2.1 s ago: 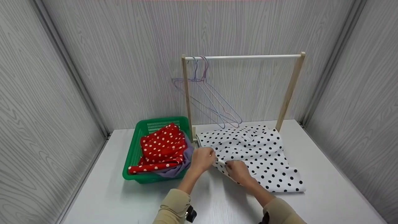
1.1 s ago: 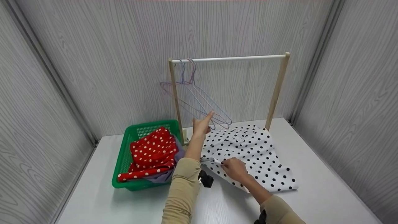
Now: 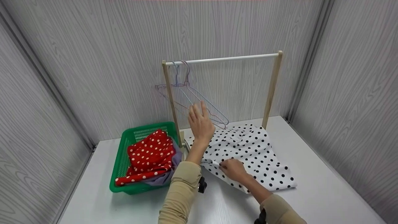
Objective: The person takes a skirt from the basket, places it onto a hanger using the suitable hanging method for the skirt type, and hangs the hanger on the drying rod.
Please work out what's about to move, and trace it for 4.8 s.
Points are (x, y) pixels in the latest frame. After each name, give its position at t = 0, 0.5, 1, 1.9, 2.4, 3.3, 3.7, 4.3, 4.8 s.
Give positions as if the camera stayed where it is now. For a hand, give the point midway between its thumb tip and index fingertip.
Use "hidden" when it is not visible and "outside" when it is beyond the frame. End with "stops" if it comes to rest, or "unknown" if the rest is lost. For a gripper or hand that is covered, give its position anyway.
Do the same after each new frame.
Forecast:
light blue wire hanger: (193, 99) (193, 99) (190, 98) (204, 88) (220, 95) (235, 127) (227, 127) (218, 134) (204, 136)
left hand: (201, 107) (221, 110) (212, 112) (211, 98) (224, 111) (231, 140) (230, 146) (214, 149) (200, 155)

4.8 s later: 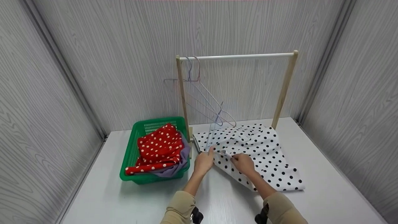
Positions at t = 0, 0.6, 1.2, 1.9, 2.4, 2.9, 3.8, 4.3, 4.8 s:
white skirt with black dots: (256, 152) (250, 152) (250, 148) (252, 153) (250, 154) (253, 155) (255, 157) (240, 163) (237, 163)
light blue wire hanger: (213, 132) (200, 131) (202, 136) (215, 140) (222, 146) (223, 147) (228, 156) (238, 156) (245, 154)
left hand: (208, 151) (201, 153) (203, 154) (215, 164) (216, 171) (216, 164) (211, 157) (205, 151) (199, 155)
right hand: (229, 158) (242, 138) (247, 129) (220, 151) (218, 163) (226, 138) (223, 143) (233, 145) (241, 143)

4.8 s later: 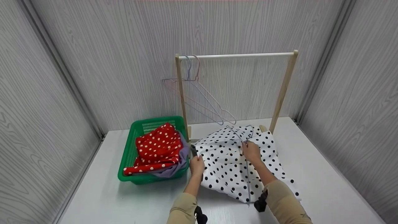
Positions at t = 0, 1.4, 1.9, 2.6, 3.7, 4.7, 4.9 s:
light blue wire hanger: (244, 154) (245, 148) (244, 147) (242, 148) (231, 148) stops
left hand: (198, 155) (211, 161) (221, 161) (230, 182) (240, 168) stops
right hand: (240, 143) (239, 137) (237, 135) (236, 135) (237, 136) (256, 178) (254, 180)

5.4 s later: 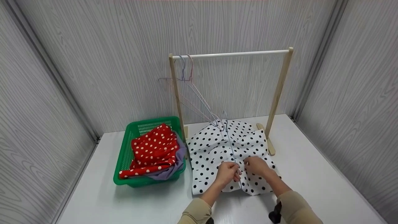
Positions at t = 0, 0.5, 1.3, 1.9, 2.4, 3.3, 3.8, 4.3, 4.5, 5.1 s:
white skirt with black dots: (231, 156) (230, 158) (229, 160) (231, 160) (240, 152) (242, 124) (240, 116) (239, 123) (239, 118) (240, 119)
light blue wire hanger: (229, 145) (231, 146) (232, 148) (239, 142) (248, 129) (251, 96) (249, 87) (247, 92) stops
left hand: (237, 165) (238, 170) (187, 150) (170, 167) stops
right hand: (242, 161) (227, 133) (227, 135) (234, 132) (242, 119) (247, 85) (246, 76) (242, 80) (242, 86) (249, 102)

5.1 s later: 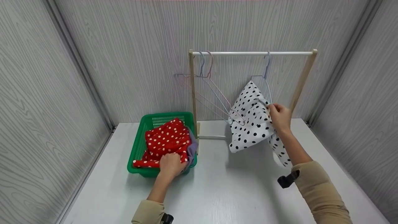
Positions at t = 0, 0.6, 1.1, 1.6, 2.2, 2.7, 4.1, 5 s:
white skirt with black dots: (255, 119) (266, 121) (275, 123) (280, 120) (280, 123) stops
light blue wire hanger: (264, 91) (279, 92) (293, 92) (298, 90) (296, 92) stops
left hand: (181, 161) (181, 161) (181, 161) (181, 161) (181, 160) (173, 158) (143, 164) (139, 167)
right hand: (266, 103) (282, 102) (296, 101) (305, 97) (305, 98) (284, 110) (172, 155) (186, 129)

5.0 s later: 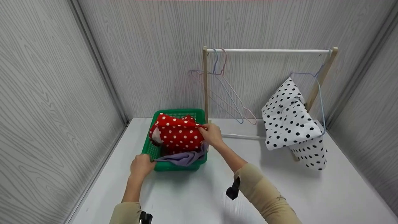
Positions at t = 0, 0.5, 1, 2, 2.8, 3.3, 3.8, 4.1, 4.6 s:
red skirt with white dots: (178, 133) (189, 128) (197, 142) (215, 149) (232, 147) (238, 149) (245, 156) (244, 156) (247, 161)
left hand: (151, 160) (153, 163) (153, 162) (153, 164) (153, 163) (153, 163) (156, 163) (164, 154) (220, 164)
right hand: (197, 125) (214, 116) (225, 132) (253, 141) (274, 131) (283, 131) (280, 140) (278, 142) (275, 154)

